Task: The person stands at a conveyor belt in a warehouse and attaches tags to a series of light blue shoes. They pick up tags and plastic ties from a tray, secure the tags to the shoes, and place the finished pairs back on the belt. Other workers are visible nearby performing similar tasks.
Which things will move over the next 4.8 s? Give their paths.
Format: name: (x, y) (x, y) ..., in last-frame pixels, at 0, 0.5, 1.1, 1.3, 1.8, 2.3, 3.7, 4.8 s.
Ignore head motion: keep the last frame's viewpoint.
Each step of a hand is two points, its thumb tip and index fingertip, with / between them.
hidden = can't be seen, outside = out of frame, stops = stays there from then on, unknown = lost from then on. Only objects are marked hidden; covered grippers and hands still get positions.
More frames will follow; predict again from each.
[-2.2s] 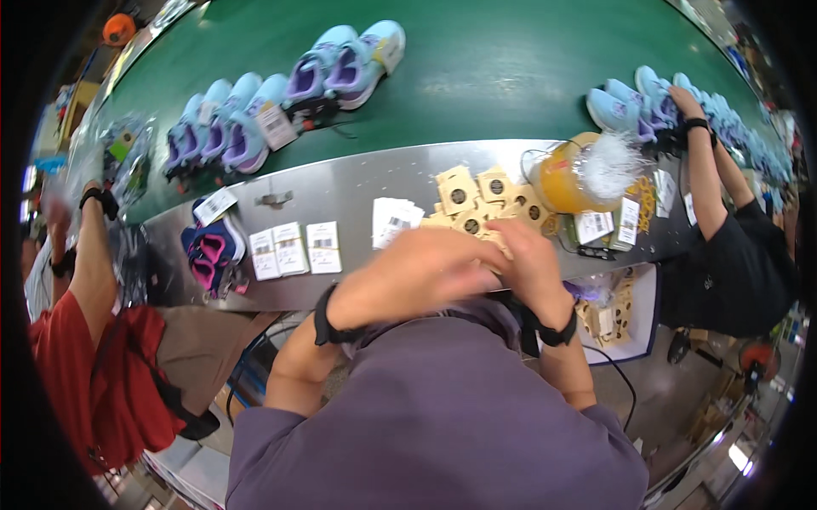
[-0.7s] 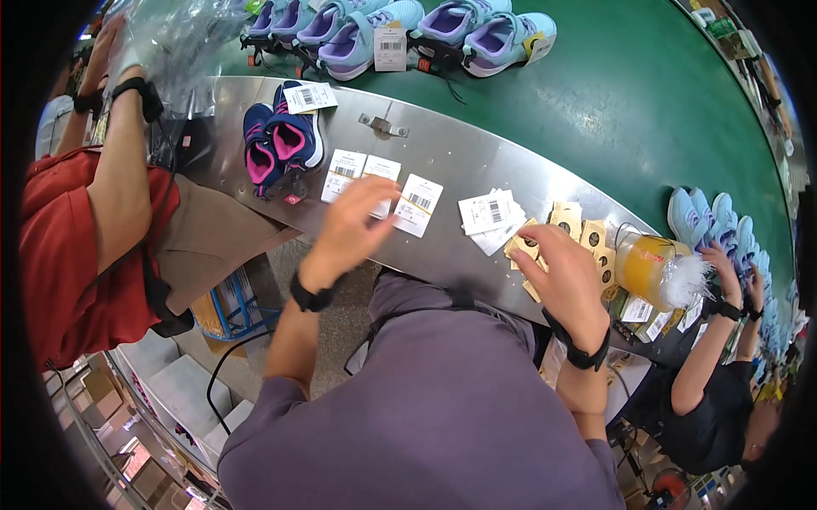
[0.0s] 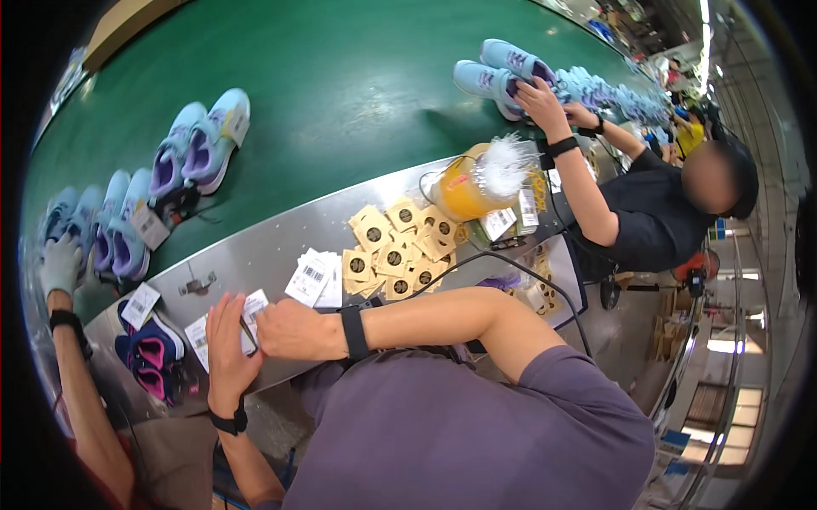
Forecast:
white barcode tag: (310, 277) (310, 277) (310, 277) (310, 277) (316, 275) (352, 271) (412, 214) (525, 152)
brown paper tag: hidden hidden hidden hidden hidden (384, 261) (424, 201) (527, 136)
left hand: (260, 342)/(242, 297) (258, 342)/(240, 298) (261, 351)/(246, 303) (262, 319)/(252, 297) (308, 264)/(291, 270) (332, 268)/(333, 259) (399, 214)/(388, 199) (517, 155)/(519, 143)
right hand: (276, 341)/(275, 330) (273, 343)/(274, 337) (275, 343)/(277, 334) (314, 322)/(306, 294) (388, 274)/(391, 258) (385, 259)/(386, 254) (437, 211)/(430, 192) (538, 135)/(536, 126)

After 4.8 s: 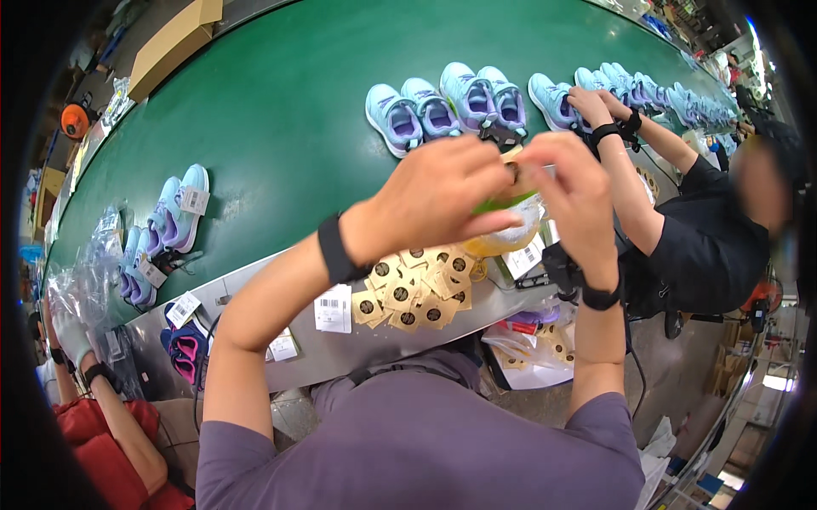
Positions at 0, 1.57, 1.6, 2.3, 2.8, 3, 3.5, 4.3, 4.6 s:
white barcode tag: (508, 194) hidden hidden hidden hidden hidden hidden (398, 106) (398, 106)
left hand: (498, 198)/(501, 181) (446, 95)/(448, 93) (448, 95)/(449, 93) (426, 78)/(432, 79) (433, 84)/(426, 72) (433, 86)/(426, 72) (433, 100)/(433, 66) (527, 231)/(551, 170) (534, 228)/(550, 173)
right hand: (532, 165)/(526, 153) (461, 98)/(459, 98) (461, 97)/(460, 98) (454, 71)/(445, 69) (441, 78)/(438, 71) (439, 82)/(437, 76) (474, 82)/(470, 74) (578, 191)/(569, 181) (563, 205)/(562, 192)

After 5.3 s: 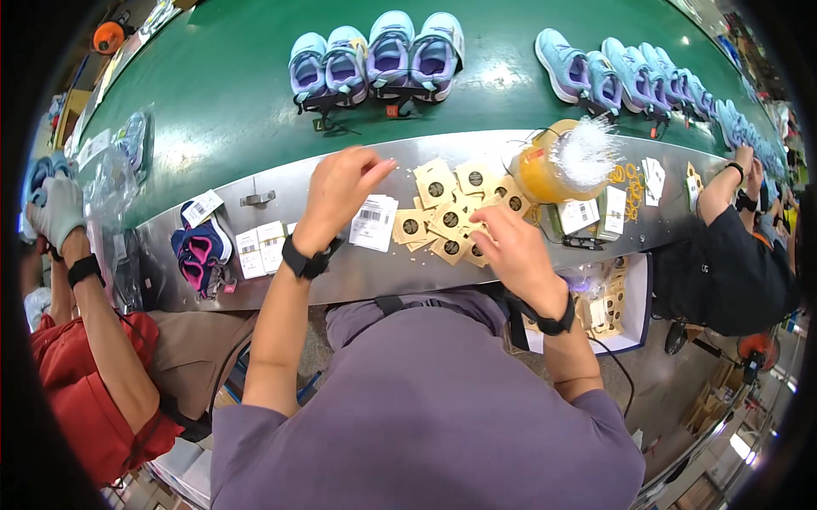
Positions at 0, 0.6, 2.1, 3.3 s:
white barcode tag: (371, 222) (379, 211) (523, 172) (607, 86)
brown paper tag: hidden (499, 229) (529, 176) (594, 70)
left hand: (392, 174)/(376, 170) (372, 203)/(371, 209) (515, 189)/(518, 174) (595, 125)/(586, 110)
right hand: (475, 236)/(480, 221) (485, 233)/(486, 230) (541, 177)/(541, 164) (652, 104)/(646, 102)

